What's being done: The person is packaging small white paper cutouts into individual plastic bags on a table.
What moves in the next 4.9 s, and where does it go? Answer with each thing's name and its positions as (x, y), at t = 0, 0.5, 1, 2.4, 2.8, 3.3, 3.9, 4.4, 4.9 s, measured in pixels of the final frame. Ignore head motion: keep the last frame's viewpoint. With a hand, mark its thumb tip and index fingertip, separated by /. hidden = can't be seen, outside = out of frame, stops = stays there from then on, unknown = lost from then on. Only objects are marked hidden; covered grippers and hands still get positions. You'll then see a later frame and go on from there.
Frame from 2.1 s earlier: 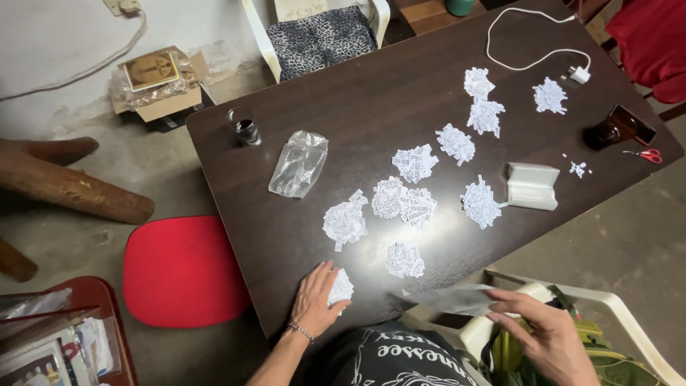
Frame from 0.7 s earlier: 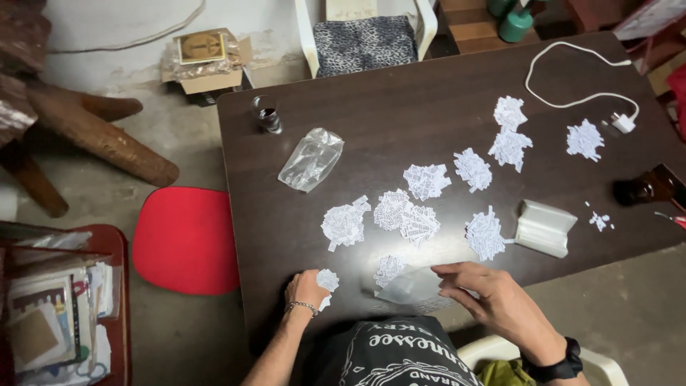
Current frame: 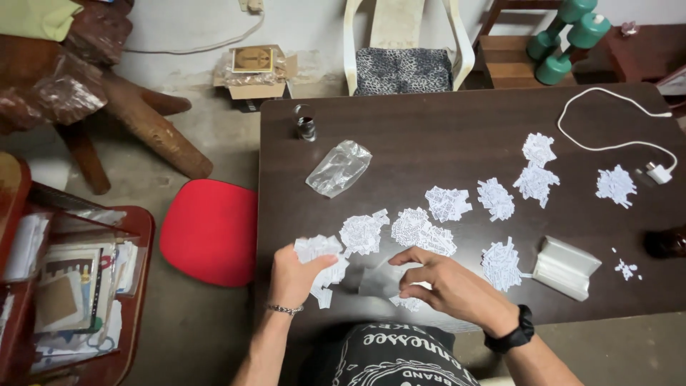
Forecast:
clear plastic bag: (384, 280) (378, 267) (378, 257) (401, 243) (403, 270) (407, 265) (412, 265) (418, 269) (419, 267)
pile of white paper cutouts: (319, 253) (368, 255) (377, 253) hidden (320, 292) (318, 295) (324, 296) (335, 299) (339, 302)
left hand: (335, 260)/(325, 253) (384, 256)/(372, 260) (373, 261)/(368, 260) (324, 318)/(350, 284) (306, 301)/(322, 300) (318, 307)/(315, 286) (319, 304)/(306, 287) (323, 306)/(328, 309) (332, 306)/(334, 308)
right hand: (399, 295)/(403, 298) (379, 285)/(387, 291) (373, 281)/(380, 286) (412, 270)/(417, 272) (422, 286)/(422, 288) (429, 282)/(424, 286) (436, 280)/(434, 281) (443, 286)/(441, 286) (445, 284)/(442, 284)

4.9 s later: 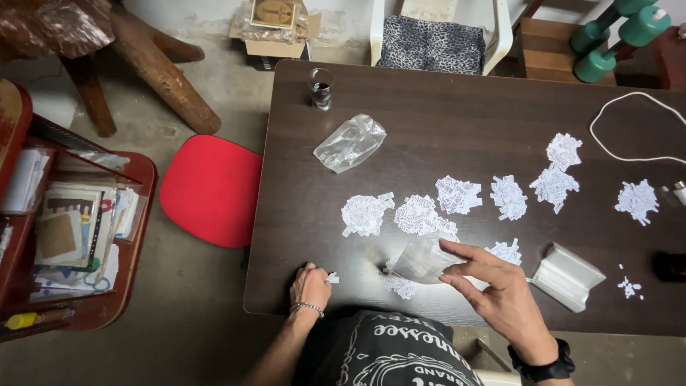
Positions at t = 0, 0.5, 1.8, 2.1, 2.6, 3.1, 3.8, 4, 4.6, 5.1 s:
clear plastic bag: (421, 258) (418, 261) (415, 253) (410, 255) (418, 258) (415, 255) (405, 242) (415, 232) (423, 204) (401, 199)
pile of white paper cutouts: (332, 278) (313, 277) (324, 285) (330, 254) (406, 257) hidden hidden hidden hidden hidden
left hand: (325, 281)/(326, 283) (311, 278)/(307, 275) (320, 288)/(321, 291) (336, 258)/(329, 260) (395, 254)/(404, 258) (396, 245)/(409, 250) (411, 273)/(398, 231) (411, 240)/(410, 235) (395, 231)/(393, 243) (375, 222)/(381, 239)
right hand: (446, 280)/(443, 279) (445, 279)/(440, 279) (439, 274)/(435, 274) (430, 277)/(426, 277) (410, 276)/(408, 275) (415, 268)/(416, 267) (424, 246)/(425, 248) (438, 240)/(444, 229) (407, 254)/(403, 246) (398, 265)/(404, 244)

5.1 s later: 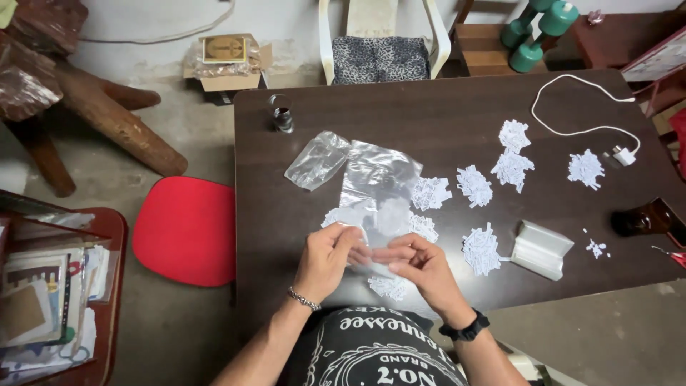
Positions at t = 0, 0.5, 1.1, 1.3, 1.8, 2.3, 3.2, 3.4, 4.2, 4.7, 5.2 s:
clear plastic bag: (375, 202) (350, 217) (357, 234) (362, 235) (290, 252) (283, 241) (288, 229) stops
pile of white paper cutouts: hidden hidden hidden hidden (301, 301) (286, 290) hidden hidden hidden hidden hidden
stack of clear plastic bags: (541, 251) (541, 251) (541, 251) (541, 251) (541, 251) (541, 251) (553, 245) (553, 246) (562, 243) (558, 239) (547, 241)
left hand: (356, 228)/(365, 244) (357, 241)/(365, 250) (351, 250)/(355, 264) (347, 258)/(350, 268) (290, 266)/(294, 261) (287, 263)/(284, 244) (431, 281)/(422, 264) (454, 276)/(446, 261) (475, 285)/(469, 273) (531, 263)/(535, 264) (536, 277)/(540, 282)
right hand: (385, 266)/(387, 245) (384, 271)/(383, 274) (379, 259)/(374, 259) (372, 265)/(372, 258) (370, 280)/(369, 262) (448, 334)/(446, 328) (541, 271)/(550, 276) (558, 275)/(548, 269) (550, 266)/(552, 260) (556, 243)/(551, 246) (552, 243)/(550, 246)

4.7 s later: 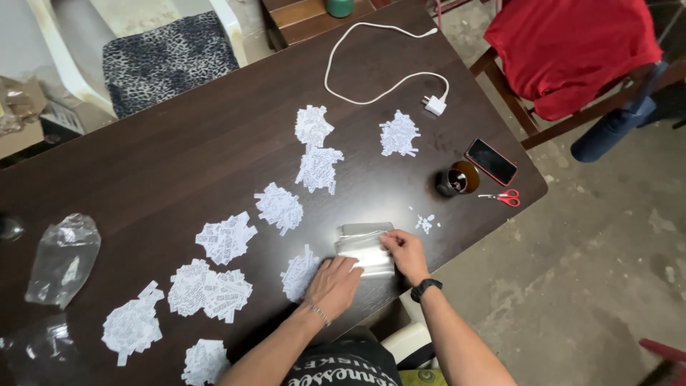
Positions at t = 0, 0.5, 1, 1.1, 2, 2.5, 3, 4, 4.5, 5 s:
clear plastic bag: (367, 261) (371, 276) (363, 305) (365, 320) (235, 344) outside outside outside outside outside
pile of white paper cutouts: (132, 326) (132, 326) (132, 326) (132, 326) (132, 326) (132, 326) (132, 326) (132, 326) (146, 312) (146, 332)
stack of clear plastic bags: (366, 248) (367, 244) (368, 241) (369, 241) (329, 270) stops
left hand: (353, 278)/(360, 274) (362, 290)/(369, 292) (341, 327)/(354, 335) (353, 335)/(354, 339) (147, 360)/(161, 361) outside outside outside (175, 319)/(169, 300) (173, 336)/(125, 318)
right hand: (381, 237)/(380, 240) (384, 233)/(383, 236) (385, 228)/(386, 233) (387, 227)/(387, 234) (301, 311)/(299, 312) outside/(152, 381) outside outside outside/(298, 385) outside

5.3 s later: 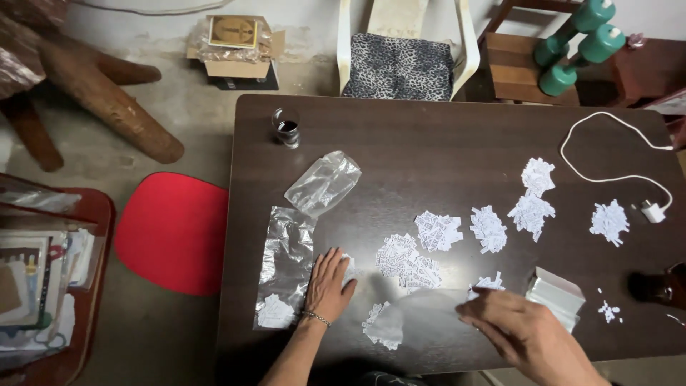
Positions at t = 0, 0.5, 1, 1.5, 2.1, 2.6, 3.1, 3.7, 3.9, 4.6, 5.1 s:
clear plastic bag: (423, 316) (439, 295) (435, 290) (410, 282) (370, 283) (365, 299) (358, 294) (352, 265) (352, 265) (363, 247) (543, 265)
pile of white paper cutouts: (344, 269) (343, 272) (337, 270) (322, 271) (364, 236) (360, 247) (334, 289) stops
left hand: (354, 279)/(348, 259) (326, 275)/(336, 257) (329, 278)/(330, 263) (322, 274)/(311, 262) (397, 242)/(385, 231) (353, 274)/(359, 269) (326, 264)/(334, 261) (319, 236)/(329, 238) (327, 233)/(333, 236) (353, 264)/(353, 266) (414, 286)/(407, 279)
right hand: (470, 330)/(458, 316) (467, 307)/(458, 302) (449, 280)/(462, 288) (432, 276)/(440, 279) (377, 294)/(375, 295) (368, 297)/(374, 300) (348, 297)/(355, 299) (352, 269)/(365, 270) (357, 266)/(366, 268) (386, 250)/(391, 247) (601, 293)/(604, 287)

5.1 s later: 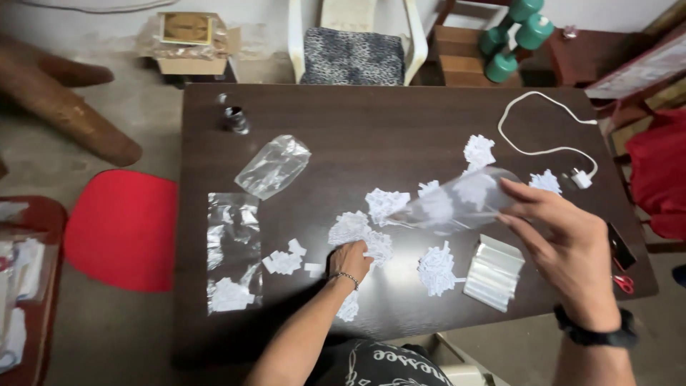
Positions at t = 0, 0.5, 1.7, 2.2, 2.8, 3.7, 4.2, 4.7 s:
clear plastic bag: (456, 204) (501, 225) (459, 229) (436, 243) (394, 249) (367, 258) (295, 292) (281, 286)
pile of white paper cutouts: (285, 259) (285, 259) (293, 254) (280, 282) (262, 322) (239, 365) (193, 363) hidden
left hand: (371, 258)/(364, 252) (368, 256)/(368, 248) (312, 263)/(304, 249) (284, 284)/(303, 269) (268, 332)/(279, 327) (245, 355)/(249, 361) (214, 335)/(217, 342) (265, 290)/(265, 295)
right hand: (501, 221)/(503, 216) (538, 244)/(537, 240) (506, 246)/(503, 238) (480, 260)/(476, 248) (435, 262)/(430, 255) (400, 260)/(393, 261) (325, 305)/(328, 302) (288, 313)/(287, 316)

